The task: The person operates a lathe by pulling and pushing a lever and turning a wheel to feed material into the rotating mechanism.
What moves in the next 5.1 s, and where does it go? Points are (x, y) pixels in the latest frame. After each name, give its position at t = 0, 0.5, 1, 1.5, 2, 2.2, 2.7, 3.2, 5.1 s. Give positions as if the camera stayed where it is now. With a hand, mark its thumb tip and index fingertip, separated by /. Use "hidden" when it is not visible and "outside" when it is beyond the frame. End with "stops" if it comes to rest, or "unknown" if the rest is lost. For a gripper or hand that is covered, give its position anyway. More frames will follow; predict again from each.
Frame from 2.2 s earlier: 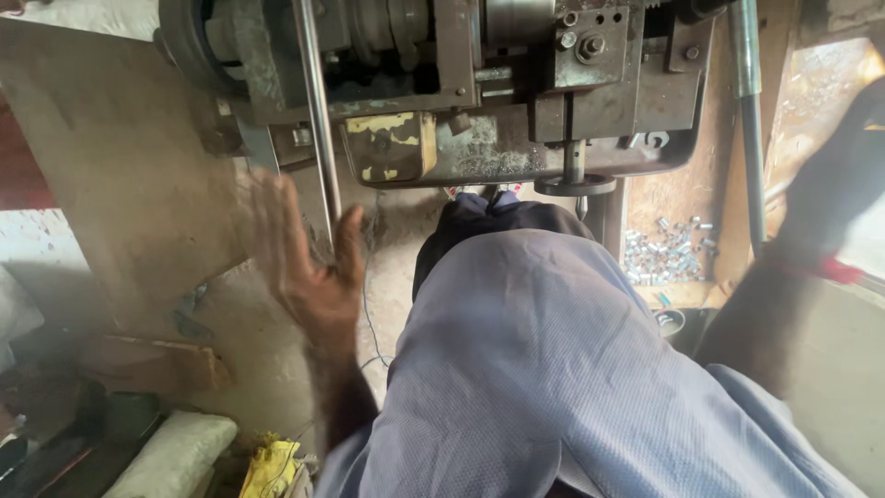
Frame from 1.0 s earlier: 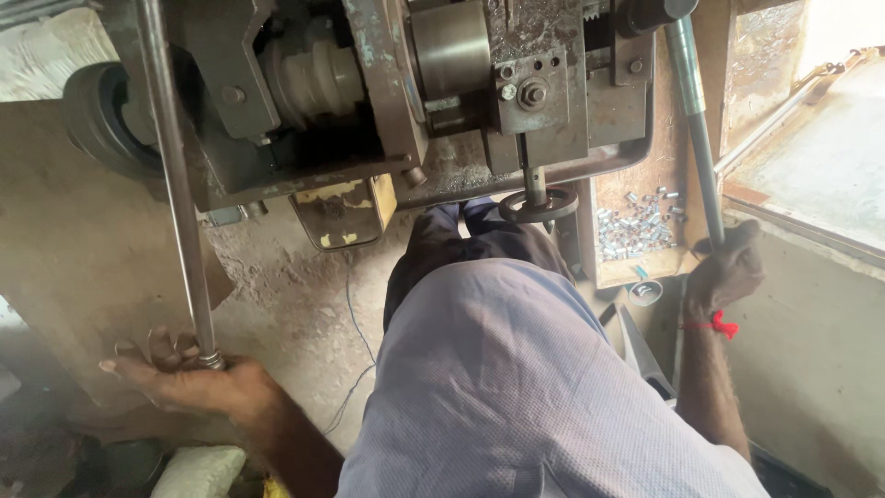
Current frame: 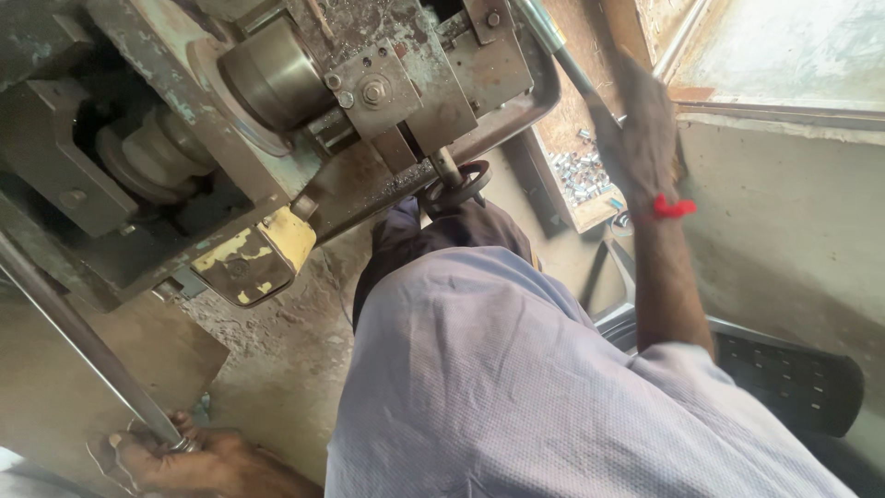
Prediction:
long shiny steel lever: (80, 336) (73, 307) (71, 298) (69, 288) (70, 277) (71, 279) (75, 274) (73, 273) (83, 262)
grey lever with silver sleeve: (568, 65) (558, 57) (551, 44) (538, 25) (525, 17) (516, 13) (511, 14) (512, 10) hidden
left hand: (123, 445)/(101, 436) (107, 416)/(82, 414) (110, 414)/(89, 413) (121, 410)/(92, 406) (122, 406)/(96, 404) (119, 407)/(95, 404) (123, 405)/(101, 398) (118, 404)/(101, 399) (108, 376)/(99, 363)
right hand: (596, 103)/(624, 66) (534, 116)/(588, 44) (526, 113)/(579, 41) (519, 108)/(569, 27) (514, 98)/(563, 18) (508, 93)/(549, 13) (502, 85)/(539, 5) (504, 54)/outside outside

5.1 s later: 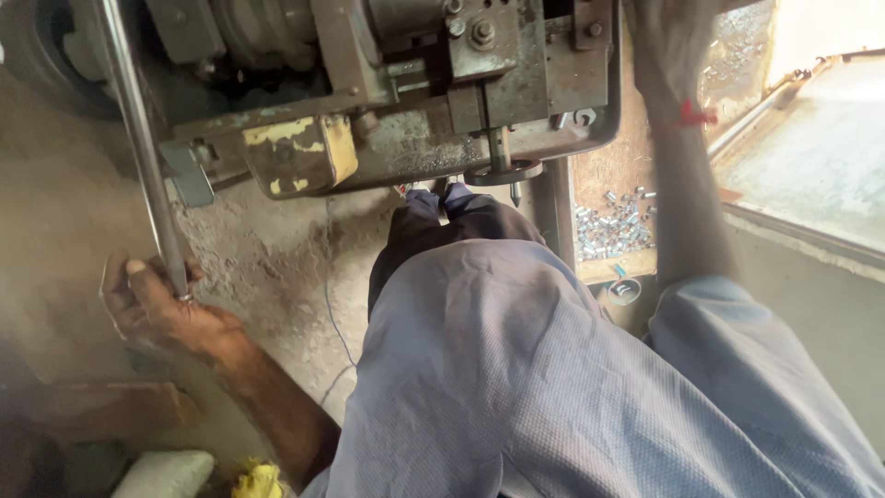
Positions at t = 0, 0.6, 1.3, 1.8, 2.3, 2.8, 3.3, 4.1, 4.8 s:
long shiny steel lever: (142, 145) (156, 160) (134, 163) (114, 116) (120, 127) (150, 142) (159, 158) (243, 131) (114, 277)
grey lever with silver sleeve: hidden (648, 103) (642, 54) (549, 80) stops
dark metal handwheel: (502, 173) (502, 173) (502, 173) (502, 173) (495, 177) (496, 176) (489, 171) (523, 182) (447, 162)
left hand: (136, 266)/(128, 252) (121, 264)/(123, 250) (134, 309)/(122, 295) (165, 305)/(142, 297) (146, 308)/(124, 299) (133, 317)/(150, 294) (195, 295)/(180, 278) (216, 254)/(201, 241) (186, 394)/(162, 395)
right hand: (658, 9)/outside (666, 171)/(687, 201) (734, 129)/(731, 138) (538, 207)/(566, 177) (490, 169)/(492, 163) (489, 187)/(488, 185) (502, 189)/(499, 192) (497, 170)/(493, 181) (478, 171)/(475, 189)

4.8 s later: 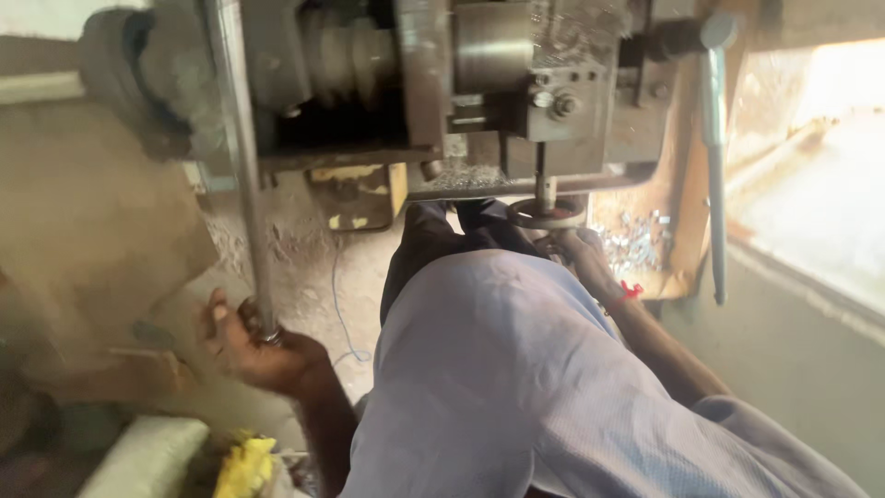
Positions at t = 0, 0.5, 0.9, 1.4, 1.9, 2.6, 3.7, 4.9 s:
long shiny steel lever: (245, 163) (229, 134) (238, 109) (231, 89) (255, 67) (252, 66) (245, 63) (245, 69)
dark metal handwheel: (545, 213) (546, 232) (552, 253) (562, 266) (557, 282) (555, 280) stops
left hand: (252, 305)/(227, 293) (201, 317)/(172, 300) (140, 277)/(133, 262) (93, 244)/(65, 230) (95, 196)/(62, 183) stops
right hand: (562, 233)/(546, 244) (511, 239)/(512, 232) (521, 249)/(524, 247) (525, 274)/(518, 271) (530, 292)/(527, 287) (572, 302)/(562, 311) (609, 291)/(562, 288) (621, 292)/(573, 306)

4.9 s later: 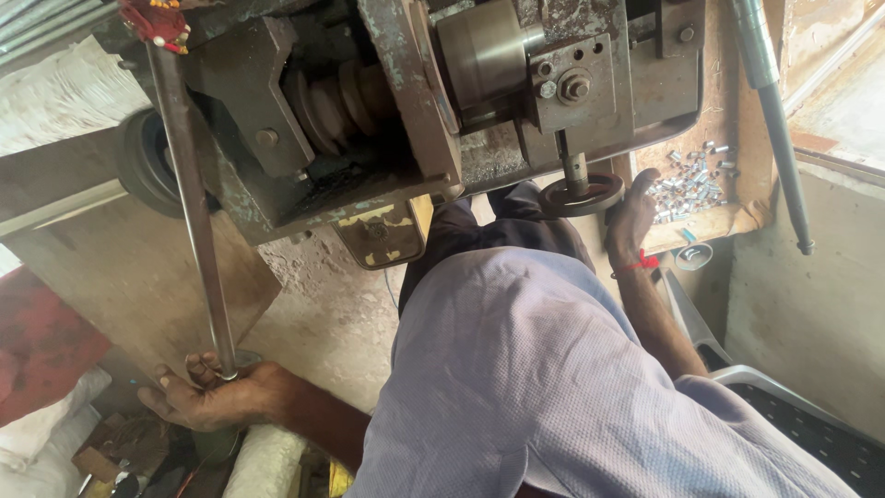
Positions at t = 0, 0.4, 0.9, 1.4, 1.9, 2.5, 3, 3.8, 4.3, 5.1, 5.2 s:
long shiny steel lever: (195, 205) (195, 205) (198, 201) (196, 209) (213, 209) (198, 208) (203, 208) (203, 205) (207, 204) stops
left hand: (161, 382)/(140, 388) (162, 381)/(137, 388) (160, 380)/(134, 380) (185, 389)/(153, 390) (220, 374)/(195, 375) (158, 388)/(130, 388) (164, 382)/(137, 385) (162, 386)/(136, 389) (165, 387)/(140, 379) (176, 386)/(158, 374) (165, 389)/(140, 379)
right hand: (658, 175)/(617, 212) (656, 171)/(604, 189) (550, 200)/(543, 204) (561, 204)/(562, 190) (548, 206)/(557, 195) (585, 200)/(581, 198) (654, 187)/(606, 204) (661, 178)/(611, 196) (550, 206)/(550, 196) (557, 207)/(560, 198) (556, 219)/(558, 205)

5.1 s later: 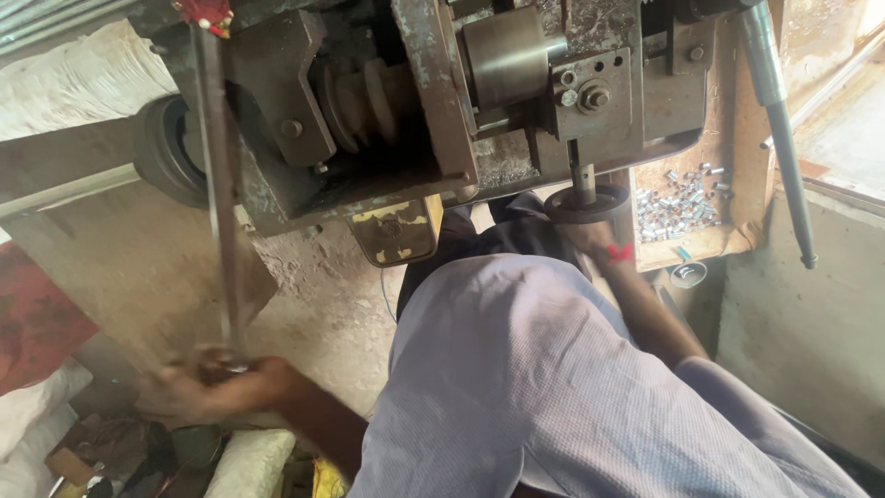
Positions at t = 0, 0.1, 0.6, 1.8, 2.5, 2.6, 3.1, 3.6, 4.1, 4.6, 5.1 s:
left hand: (174, 373)/(155, 361) (163, 376)/(136, 367) (184, 367)/(158, 365) (165, 378)/(145, 361) (190, 379)/(178, 364) (174, 379)/(163, 363) (163, 378)/(136, 369) (164, 380)/(148, 363) (169, 380)/(148, 368) (166, 380)/(145, 363) (179, 380)/(162, 364)
right hand: (555, 211)/(558, 203) (555, 222)/(556, 208) (586, 215)/(576, 216) (572, 213)/(560, 215) (576, 204)/(586, 194) (565, 206)/(574, 196) (563, 226)/(559, 221) (656, 187)/(613, 217) (657, 185)/(610, 214) (598, 208)/(588, 209) (572, 206)/(577, 194)

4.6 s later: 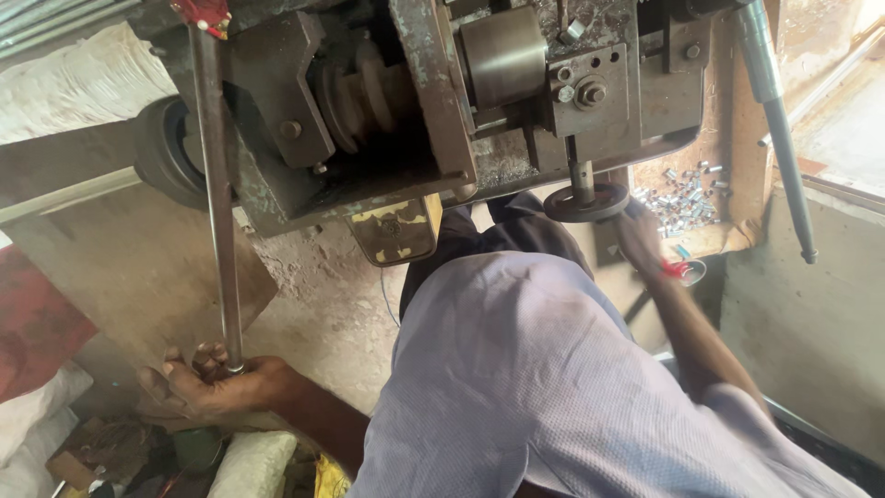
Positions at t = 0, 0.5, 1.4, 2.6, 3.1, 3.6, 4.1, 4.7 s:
left hand: (172, 377)/(151, 360) (185, 377)/(168, 361) (174, 372)/(151, 361) (172, 368)/(148, 359) (213, 361)/(188, 362) (172, 374)/(151, 361) stops
right hand: (601, 207)/(590, 208) (575, 206)/(580, 194) (653, 189)/(608, 202) (582, 196)/(576, 203) (582, 209)/(579, 201) (592, 215)/(592, 215) (657, 190)/(612, 206) (660, 183)/(613, 199)

